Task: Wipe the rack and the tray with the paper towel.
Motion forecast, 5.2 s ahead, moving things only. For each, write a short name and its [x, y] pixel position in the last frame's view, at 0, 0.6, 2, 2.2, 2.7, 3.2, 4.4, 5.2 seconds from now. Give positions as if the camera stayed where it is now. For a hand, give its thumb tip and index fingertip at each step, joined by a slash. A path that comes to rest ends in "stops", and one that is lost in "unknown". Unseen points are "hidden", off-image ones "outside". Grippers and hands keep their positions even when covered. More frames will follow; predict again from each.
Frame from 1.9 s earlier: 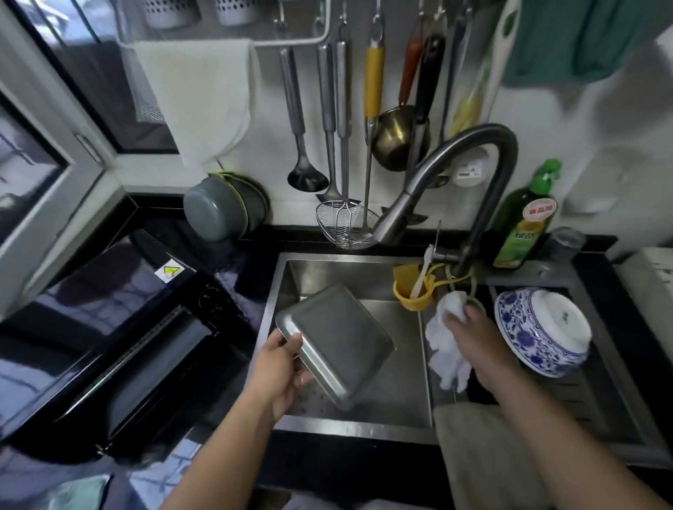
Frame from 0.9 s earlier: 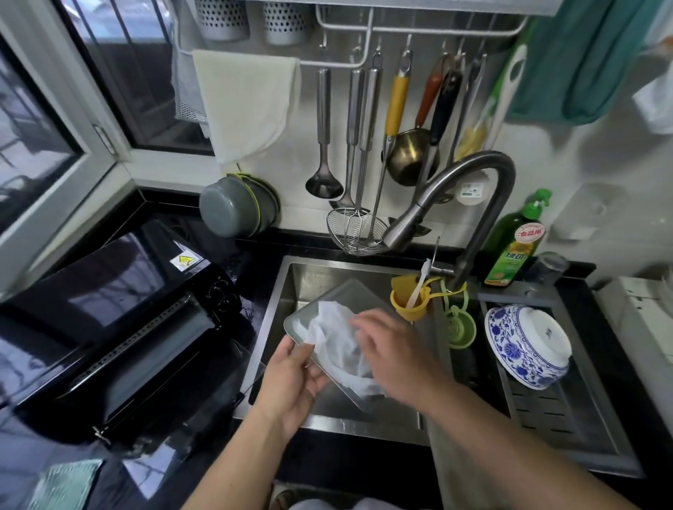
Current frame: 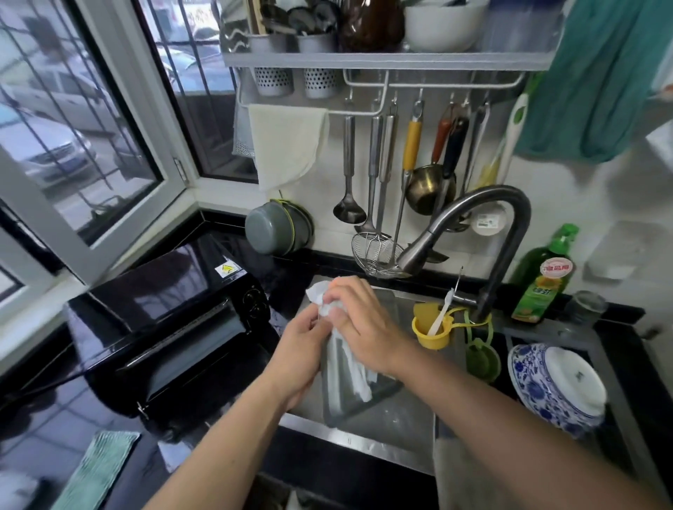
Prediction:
gray metal baking tray: [357, 358] [378, 357] [349, 338] [336, 326] [326, 355] [368, 348] [383, 373] [384, 375]
white paper towel: [342, 331] [393, 335] [394, 327] [365, 355] [441, 348] [361, 389] [320, 302] [324, 311]
left hand: [335, 315]/[351, 310] [329, 341]/[342, 324] [302, 359]/[308, 343] [302, 352]/[304, 339] [289, 371]/[288, 356] [314, 357]/[326, 354] [325, 332]/[341, 327] [345, 330]/[358, 329]
right hand: [332, 307]/[325, 301] [407, 286]/[403, 276] [419, 308]/[419, 299] [371, 343]/[391, 326] [452, 339]/[449, 328] [390, 427]/[368, 404] [328, 320]/[325, 319] [337, 326]/[335, 328]

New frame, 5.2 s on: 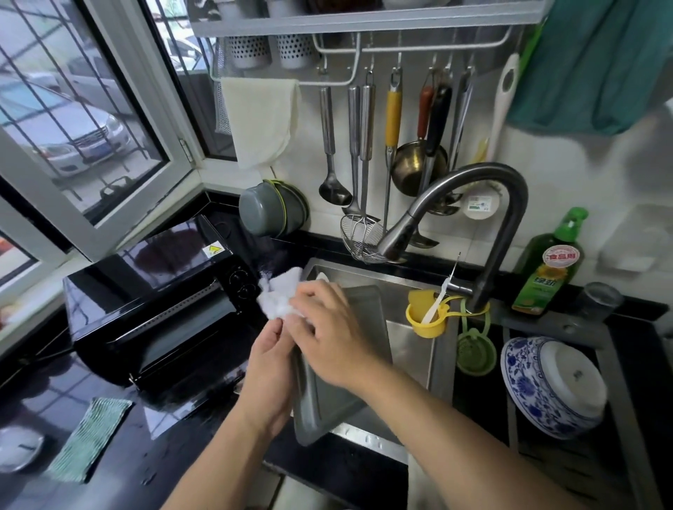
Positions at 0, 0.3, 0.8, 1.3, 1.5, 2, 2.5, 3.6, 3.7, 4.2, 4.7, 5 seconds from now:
gray metal baking tray: [339, 363] [332, 367] [309, 324] [297, 309] [340, 362] [348, 349] [376, 357] [320, 337] [341, 344] [356, 338] [318, 335] [342, 340]
white paper towel: [281, 294] [363, 282] [356, 324] [382, 352] [383, 363] [385, 390] [396, 304] [373, 333] [362, 304] [365, 287] [376, 340] [395, 290]
left hand: [301, 315]/[316, 314] [276, 324]/[296, 318] [266, 334]/[267, 325] [286, 342]/[290, 340] [311, 413]/[335, 417] [300, 376]/[304, 351] [340, 378]/[336, 339] [250, 334]/[270, 307] [275, 340]/[295, 317] [293, 335]/[317, 310] [251, 336]/[265, 310] [279, 342]/[288, 312]
right hand: [292, 311]/[293, 313] [372, 285]/[367, 296] [355, 344]/[351, 339] [393, 348]/[380, 344] [396, 314]/[380, 319] [393, 352]/[385, 355] [359, 315]/[382, 302] [373, 351]/[376, 339] [342, 338]/[346, 313] [347, 315]/[345, 287] [388, 361]/[383, 359] [393, 316]/[397, 302]

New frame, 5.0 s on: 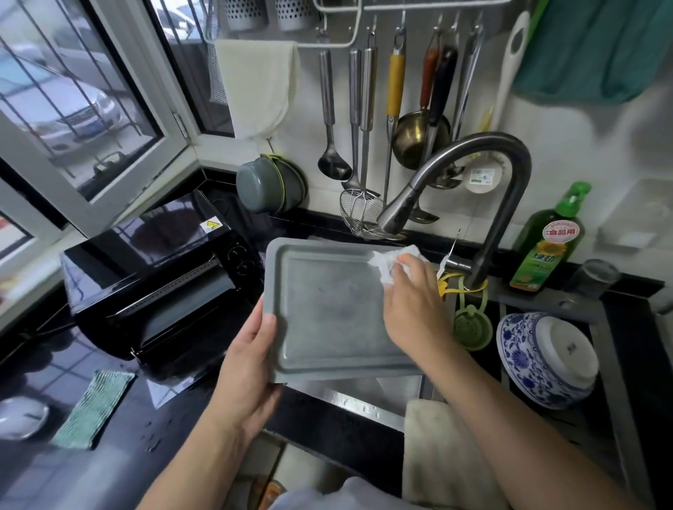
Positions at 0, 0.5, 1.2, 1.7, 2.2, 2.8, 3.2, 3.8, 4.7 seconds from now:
gray metal baking tray: [342, 309] [382, 338] [334, 285] [313, 303] [331, 335] [243, 329] [269, 338] [284, 331] [268, 382]
white paper towel: [394, 263] [329, 241] [262, 326] [379, 318] [273, 289] [326, 331] [347, 299] [340, 292] hidden
left hand: [279, 311]/[288, 282] [319, 325]/[329, 296] [250, 301]/[280, 283] [245, 310]/[255, 285] [253, 333]/[268, 308] [168, 342]/[177, 320] [200, 341]/[208, 315] [231, 331]/[240, 309] [205, 387]/[211, 361]
right hand: [392, 288]/[396, 275] [337, 277]/[314, 252] [285, 357]/[259, 343] [405, 313]/[396, 323] [297, 304]/[274, 290] [329, 340]/[329, 339] [346, 290]/[351, 282] [340, 273]/[319, 278] [351, 245]/[362, 261]

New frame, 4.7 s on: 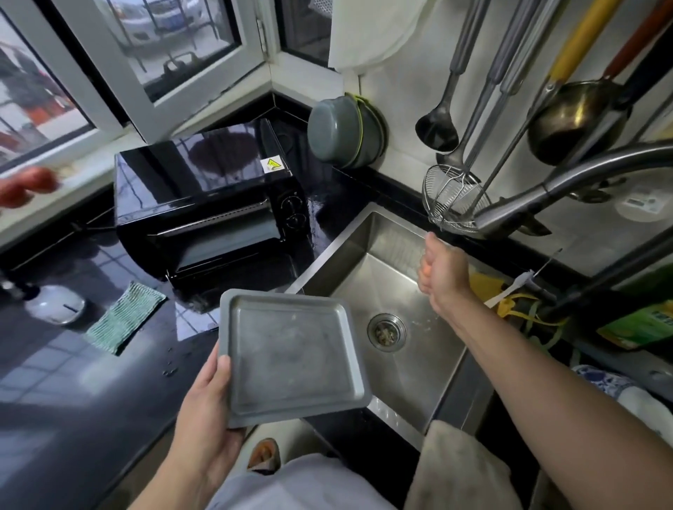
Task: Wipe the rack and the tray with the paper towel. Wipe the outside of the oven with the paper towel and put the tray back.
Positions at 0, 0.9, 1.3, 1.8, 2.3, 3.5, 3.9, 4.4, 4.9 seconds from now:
gray metal baking tray: [291, 355] [250, 317] [228, 269] [224, 245] [217, 225] stops
white paper towel: hidden [352, 330] [291, 295] [273, 255] [397, 321] [401, 283] [407, 290] hidden hidden
left hand: [229, 353]/[241, 325] [169, 326]/[185, 309] [166, 287]/[175, 273] [179, 282]/[194, 278] [239, 269]/[245, 260] [401, 266]/[413, 280] [409, 286]/[421, 280] [388, 299]/[398, 290] [427, 287]/[415, 283]
right hand: [427, 237]/[437, 262] [344, 292]/[326, 319] [284, 278]/[279, 286] [271, 239]/[266, 240] [395, 299]/[400, 287] [485, 298]/[478, 288] [504, 293]/[512, 277] [467, 327]/[468, 317] [470, 329]/[470, 319]

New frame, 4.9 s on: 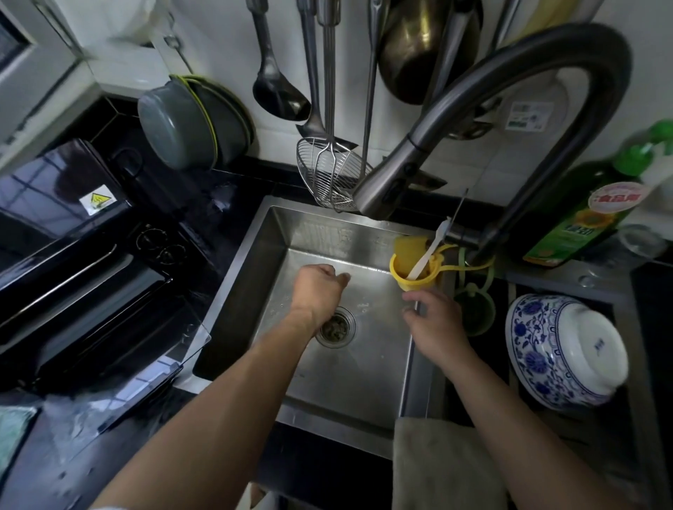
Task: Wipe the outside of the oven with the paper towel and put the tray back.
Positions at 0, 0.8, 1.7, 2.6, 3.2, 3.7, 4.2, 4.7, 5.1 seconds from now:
white paper towel: hidden [312, 311] hidden [330, 356] [81, 459] outside [35, 507] [85, 494] [164, 401]
left hand: [346, 279]/[327, 284] [317, 300]/[322, 301] [314, 286]/[318, 278] [336, 358]/[336, 356] [30, 473]/[41, 476] outside outside/[34, 499] [67, 493]/[105, 461] [55, 472]/[57, 471]
right hand: [404, 309]/[401, 297] [395, 324]/[390, 313] [393, 326]/[387, 318] [334, 368]/[332, 344] [129, 429]/[131, 439] outside [64, 474]/[57, 493] [96, 458]/[104, 435] [177, 353]/[173, 370]

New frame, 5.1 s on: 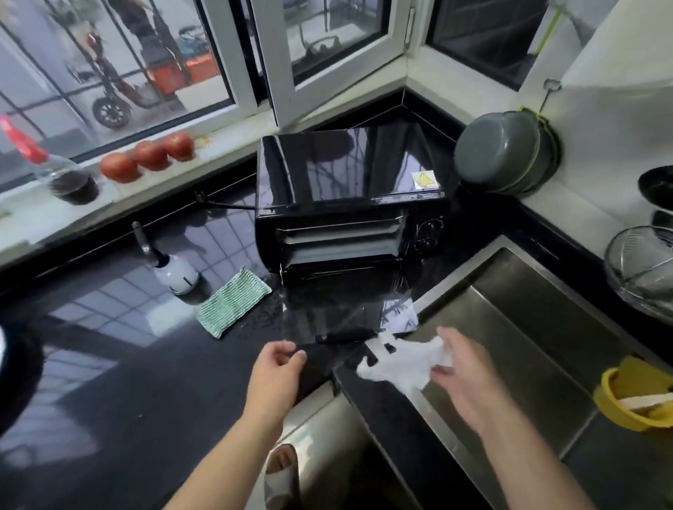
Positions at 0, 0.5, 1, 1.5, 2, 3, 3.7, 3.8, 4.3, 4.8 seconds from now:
white paper towel: [405, 362] [462, 322] [390, 293] [340, 292] [394, 286] [326, 337] [330, 327] [368, 322] [458, 378] [453, 356]
glass oven door with black handle: [345, 307] [345, 307] [345, 307] [345, 307] [345, 307] [330, 338] [331, 337] [334, 335] [331, 310] [337, 264]
left hand: [298, 351]/[295, 351] [299, 347]/[296, 334] [292, 354]/[292, 344] [295, 354]/[293, 344] [292, 355]/[293, 344] [237, 356]/[273, 361] [245, 368]/[267, 369] [263, 372]/[278, 372] [273, 335]/[280, 335] [258, 279]/[258, 279]
right hand: [435, 333]/[424, 344] [478, 312]/[483, 296] [363, 311]/[374, 288] [296, 315]/[301, 300] [386, 303]/[398, 296] [275, 360]/[277, 333] [278, 370]/[281, 330] [330, 349]/[335, 315] [472, 364]/[473, 351] [465, 349]/[465, 331]

